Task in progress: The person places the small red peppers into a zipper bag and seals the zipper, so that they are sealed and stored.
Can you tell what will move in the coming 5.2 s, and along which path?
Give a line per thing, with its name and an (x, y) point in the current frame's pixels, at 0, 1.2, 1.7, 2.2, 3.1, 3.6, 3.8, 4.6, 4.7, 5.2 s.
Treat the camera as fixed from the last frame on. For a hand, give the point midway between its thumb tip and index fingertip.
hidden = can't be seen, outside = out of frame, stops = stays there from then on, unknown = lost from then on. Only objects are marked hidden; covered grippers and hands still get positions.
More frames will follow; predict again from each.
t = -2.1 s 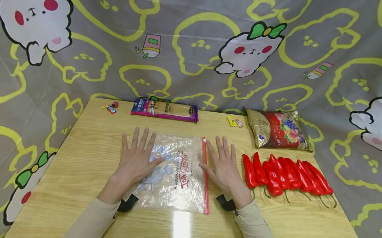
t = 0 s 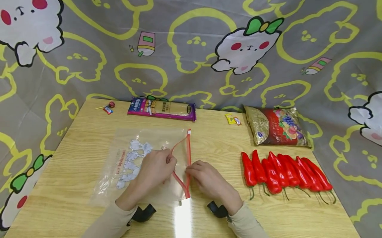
red pepper: (249, 171) (246, 166) (247, 168) (211, 162) (175, 171) stops
red pepper: (258, 168) (258, 168) (258, 168) (258, 168) (258, 168) (258, 168) (255, 163) (252, 167) (248, 166) (199, 161)
right hand: (195, 173) (253, 166) (255, 178) (230, 169) (184, 170) (224, 159) (257, 159) (262, 172) (260, 171) (215, 162)

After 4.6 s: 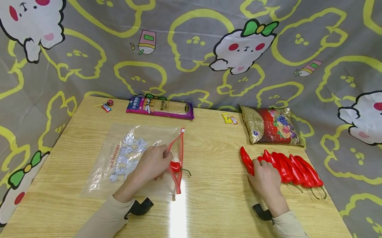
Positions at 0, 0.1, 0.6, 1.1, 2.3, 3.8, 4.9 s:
red pepper: (248, 163) (244, 162) (198, 156) (174, 155) (171, 158) stops
red pepper: (261, 161) (261, 161) (261, 161) (261, 161) (257, 162) (186, 176) (163, 180)
right hand: (257, 169) (255, 167) (213, 158) (186, 157) (253, 161) (205, 174) (205, 166)

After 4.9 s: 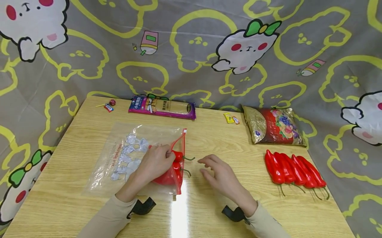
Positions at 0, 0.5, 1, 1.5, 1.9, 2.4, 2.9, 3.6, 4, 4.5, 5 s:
red pepper: (275, 167) (270, 162) (271, 163) (270, 164) (268, 164) (215, 153) (182, 148) (167, 143) stops
right hand: (207, 165) (272, 160) (277, 169) (279, 174) (277, 170) (229, 156) (198, 149) (186, 146) (194, 147) (268, 157) (293, 175)

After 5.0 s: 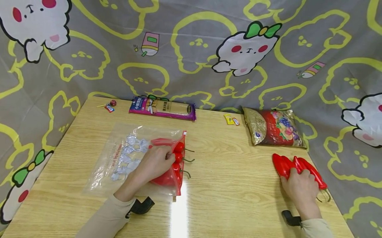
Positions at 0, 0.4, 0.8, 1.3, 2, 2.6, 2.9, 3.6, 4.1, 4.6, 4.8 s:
red pepper: (281, 167) (278, 167) (244, 157) (184, 166) (172, 168) hidden hidden hidden hidden hidden hidden
red pepper: (291, 164) (291, 164) (291, 164) (291, 164) (291, 164) (291, 164) (291, 164) (291, 168) (284, 164) (223, 151) (202, 152)
right hand: (294, 176) (291, 177) (256, 161) (198, 170) (179, 168) (199, 160) (255, 149) (299, 176) (292, 169) (237, 153) (217, 154)

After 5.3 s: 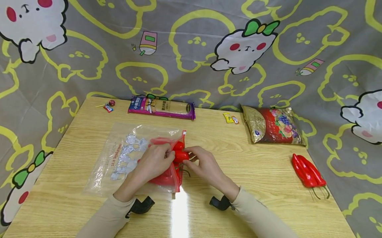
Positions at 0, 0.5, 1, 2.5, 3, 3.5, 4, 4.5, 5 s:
red pepper: (303, 171) (303, 171) (303, 171) (296, 166) (233, 150) (190, 151) (176, 149) (174, 147) hidden
right hand: (190, 156) (180, 156) (198, 149) (304, 170) (244, 152) (203, 150) (190, 148) (187, 147) (219, 145)

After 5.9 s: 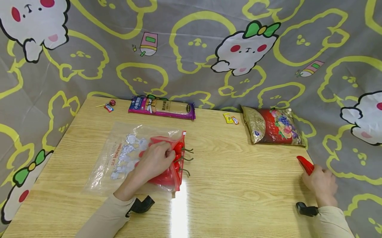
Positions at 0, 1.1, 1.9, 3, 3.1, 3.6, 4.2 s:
clear zipper bag with red seal: (137, 159) (137, 158) (136, 159) (136, 160) (137, 160) (149, 167) (156, 169)
red pepper: (307, 166) (234, 144) (176, 148) (162, 141) (162, 141) (176, 149) (183, 156)
left hand: (177, 155) (178, 153) (178, 153) (179, 156) (181, 158) (196, 178) (201, 204)
right hand: (316, 171) (249, 148) (193, 153) (196, 154) (203, 154) (214, 156) (213, 161)

